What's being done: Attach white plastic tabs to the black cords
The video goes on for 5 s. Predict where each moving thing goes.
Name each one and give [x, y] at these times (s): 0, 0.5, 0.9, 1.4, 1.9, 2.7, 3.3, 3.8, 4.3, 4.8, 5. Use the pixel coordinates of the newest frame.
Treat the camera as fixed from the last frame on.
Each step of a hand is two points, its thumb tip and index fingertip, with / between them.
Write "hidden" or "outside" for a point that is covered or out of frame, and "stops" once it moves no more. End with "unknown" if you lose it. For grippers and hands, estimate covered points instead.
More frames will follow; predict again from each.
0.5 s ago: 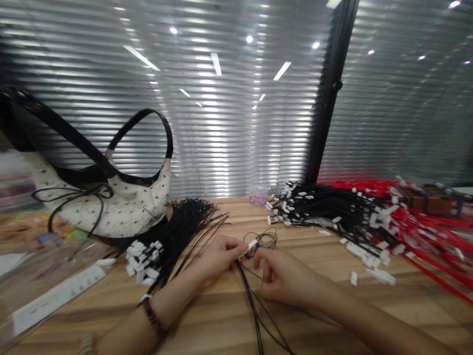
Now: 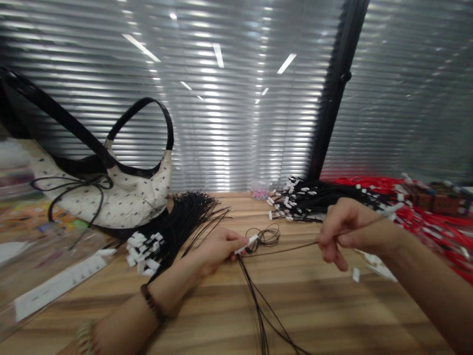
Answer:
bunch of black cords with white tabs: [250, 247] [250, 246] [248, 246] [249, 246] [251, 247] [253, 251] [255, 254] [255, 253] [236, 223] [243, 229] [244, 231]
left hand: [255, 240]/[251, 252] [253, 240]/[250, 252] [251, 239]/[248, 251] [253, 239]/[247, 253] [254, 240]/[248, 254] [257, 245]/[252, 259] [260, 247]/[253, 261] [260, 249]/[255, 263] [237, 219]/[237, 221] [246, 221]/[246, 228] [245, 224]/[246, 231]
right hand: [336, 242]/[317, 247] [276, 231]/[280, 238] [261, 261]/[264, 269] [261, 262]/[264, 268] [263, 263]/[265, 270] [264, 264]/[265, 273] [260, 259]/[257, 270] [261, 262]/[260, 272] [269, 246]/[273, 252] [276, 249]/[277, 275] [281, 237]/[285, 258]

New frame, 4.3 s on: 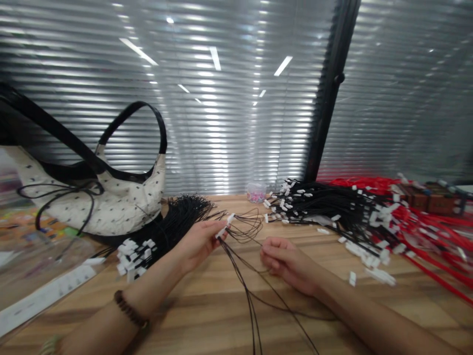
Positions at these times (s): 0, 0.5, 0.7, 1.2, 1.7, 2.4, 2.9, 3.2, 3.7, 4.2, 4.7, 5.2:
bunch of black cords with white tabs: [230, 229] [236, 235] [237, 237] [240, 240] [251, 265] [252, 262] [253, 265] [254, 264] [256, 267] [254, 268] [252, 258] [251, 260]
left hand: [231, 224]/[232, 226] [239, 227]/[241, 234] [239, 230]/[240, 236] [240, 231]/[242, 240] [257, 262]/[252, 274] [255, 261]/[255, 269] [256, 260]/[255, 272] [253, 262]/[255, 272] [259, 262]/[255, 273] [258, 257]/[255, 265] [255, 252]/[252, 261] [255, 252]/[252, 261]
right hand: [263, 252]/[268, 257] [270, 255]/[271, 282] [275, 243]/[279, 265] [267, 266]/[255, 267] [243, 225]/[240, 228] [246, 272]/[250, 291] [253, 276]/[250, 283] [249, 271]/[248, 285] [289, 278]/[283, 293] [341, 204]/[331, 214] [260, 269]/[264, 285] [259, 269]/[262, 287]

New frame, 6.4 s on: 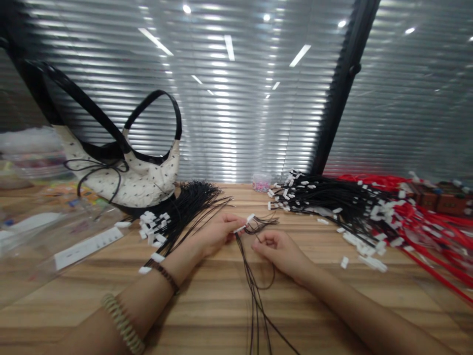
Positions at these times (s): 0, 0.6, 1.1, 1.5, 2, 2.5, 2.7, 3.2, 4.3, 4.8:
bunch of black cords with white tabs: [248, 227] [259, 238] [247, 246] [253, 234] stops
left hand: [249, 221]/[250, 228] [262, 232]/[260, 243] [259, 236]/[256, 246] [256, 228]/[252, 241] [259, 230]/[255, 244] [260, 230]/[256, 243] [261, 231]/[257, 245] [259, 230]/[256, 244] [260, 229]/[257, 242] [258, 228]/[258, 236]
right hand: [252, 245]/[257, 251] [273, 220]/[259, 229] [253, 232]/[249, 237] [249, 244]/[250, 257] [248, 248]/[251, 260] [249, 252]/[249, 262] [252, 253]/[250, 262] [249, 249]/[250, 261] [297, 248]/[289, 251] [303, 203]/[296, 209]

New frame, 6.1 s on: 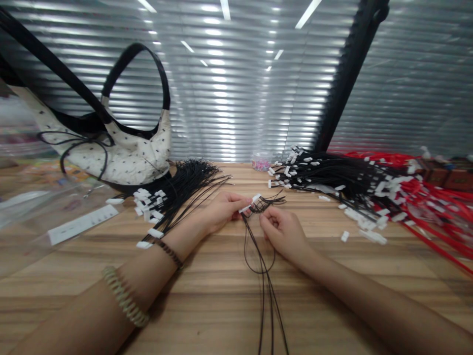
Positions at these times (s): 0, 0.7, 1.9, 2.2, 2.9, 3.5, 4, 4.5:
left hand: [256, 202]/[253, 211] [256, 202]/[253, 210] [256, 203]/[254, 212] [257, 205]/[255, 215] [262, 208]/[258, 219] stops

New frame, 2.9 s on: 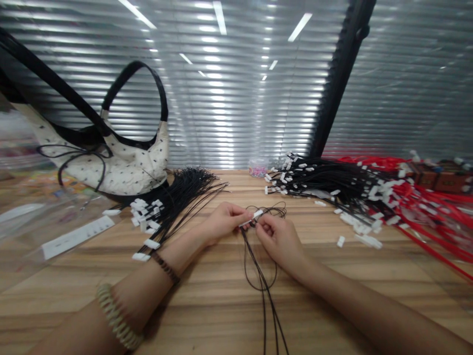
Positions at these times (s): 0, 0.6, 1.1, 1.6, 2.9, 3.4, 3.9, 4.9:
bunch of black cords with white tabs: [253, 221] [254, 220] [254, 221] [254, 218] [254, 217] [255, 217] [253, 216] [246, 210]
left hand: [259, 216]/[256, 227] [258, 216]/[253, 229] [258, 217]/[253, 229] [257, 215]/[254, 227] [256, 211]/[252, 223] [256, 211]/[251, 224] [257, 210]/[251, 224] [250, 203]/[250, 208]

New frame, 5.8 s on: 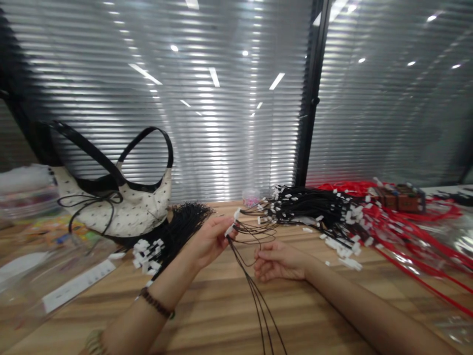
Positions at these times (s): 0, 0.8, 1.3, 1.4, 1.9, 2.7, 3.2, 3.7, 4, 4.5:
bunch of black cords with white tabs: [236, 228] [246, 255] [246, 254] [246, 254] [246, 253] [249, 247] [250, 244] stops
left hand: [236, 220]/[240, 225] [250, 250]/[245, 264] [250, 250]/[248, 262] [251, 250]/[248, 262] [249, 248]/[247, 260] [252, 243]/[249, 252] [253, 238]/[249, 249] stops
right hand: [260, 255]/[256, 258] [247, 237]/[246, 236] [242, 268]/[243, 278] [243, 268]/[243, 277] [253, 271]/[249, 275] [266, 235]/[267, 241] [260, 254]/[262, 257] stops

